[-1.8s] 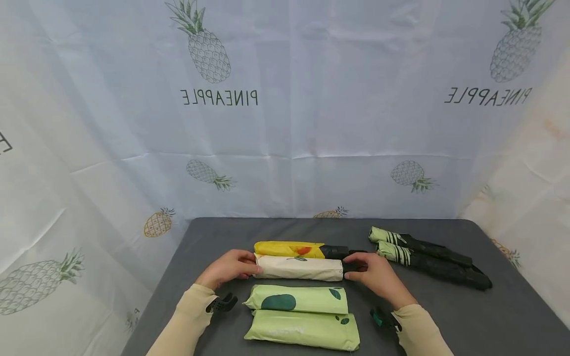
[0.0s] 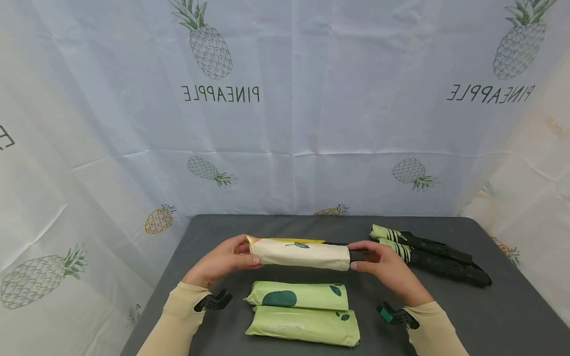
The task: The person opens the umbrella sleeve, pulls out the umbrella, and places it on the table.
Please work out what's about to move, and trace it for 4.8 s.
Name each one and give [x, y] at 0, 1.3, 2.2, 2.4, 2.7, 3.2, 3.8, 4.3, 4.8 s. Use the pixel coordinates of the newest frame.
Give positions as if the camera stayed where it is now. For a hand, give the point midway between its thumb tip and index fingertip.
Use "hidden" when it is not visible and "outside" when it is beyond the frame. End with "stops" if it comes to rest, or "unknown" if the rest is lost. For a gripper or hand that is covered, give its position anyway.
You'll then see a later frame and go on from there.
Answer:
black folded umbrella with pale green tip: [356, 257] [360, 255] [361, 252] [361, 251] stops
right hand: [349, 258] [354, 252] [363, 248] [363, 248] [364, 248] [367, 247] [370, 246] [372, 246] [375, 245]

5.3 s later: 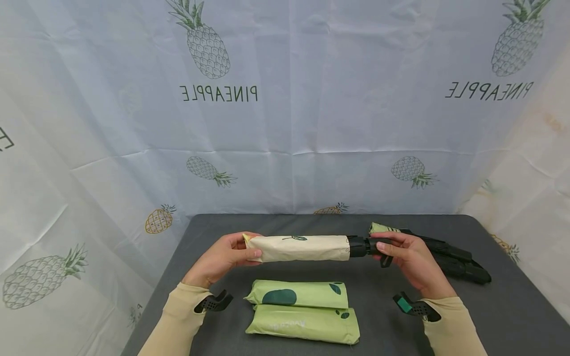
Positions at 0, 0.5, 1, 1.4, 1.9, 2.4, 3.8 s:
black folded umbrella with pale green tip: [364, 246] [365, 246] [367, 246] [369, 247] [374, 249] [379, 252] [390, 255]
right hand: [376, 242] [378, 241] [381, 241] [385, 242] [393, 244] [401, 246] [426, 250]

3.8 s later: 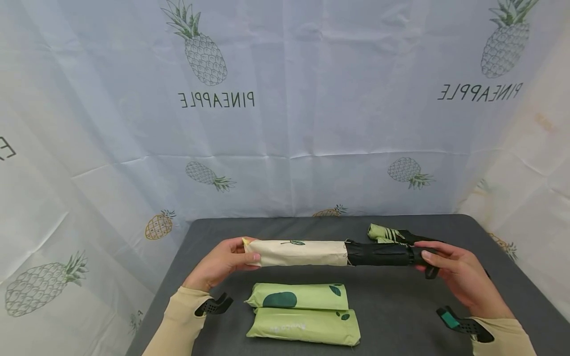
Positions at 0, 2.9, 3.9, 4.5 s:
cream umbrella sleeve: [297, 253] [293, 272] stops
black folded umbrella with pale green tip: [387, 255] hidden [437, 281] [437, 281]
left hand: [259, 253] [257, 269] [265, 252] [264, 255]

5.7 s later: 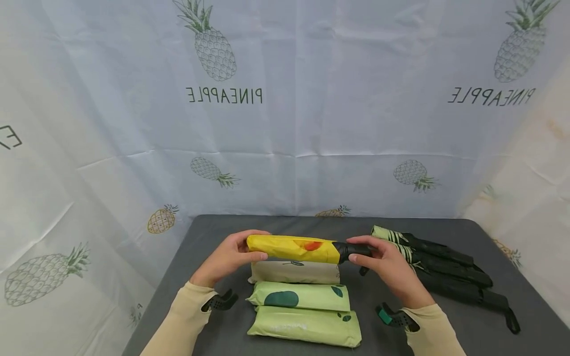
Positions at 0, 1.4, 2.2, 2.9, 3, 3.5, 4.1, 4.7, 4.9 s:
right hand: [350, 251] [356, 249] [359, 249] [363, 248] [364, 248] [365, 247] [369, 247] [372, 246] [373, 245]

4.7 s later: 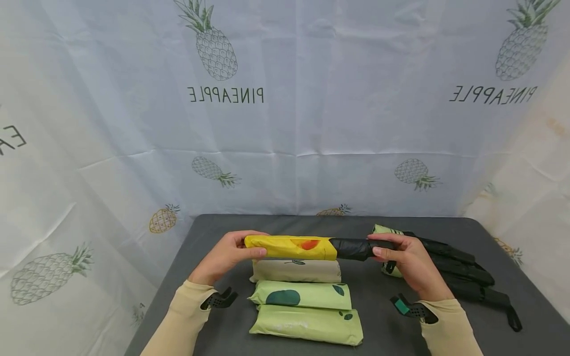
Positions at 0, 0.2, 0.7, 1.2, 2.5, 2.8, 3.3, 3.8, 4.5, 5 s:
right hand: [373, 244] [375, 244] [377, 242] [379, 243] [385, 242] [385, 242] [386, 242] [388, 241] [391, 241] [395, 242]

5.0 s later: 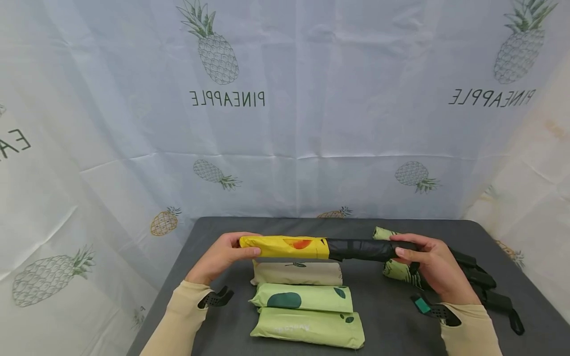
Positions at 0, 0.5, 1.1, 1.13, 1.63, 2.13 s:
black folded umbrella with yellow tip: [369, 249] [372, 252] [395, 256] [397, 257] [426, 279] hidden
right hand: [396, 244] [404, 247] [440, 255] [442, 257] [467, 278] unknown

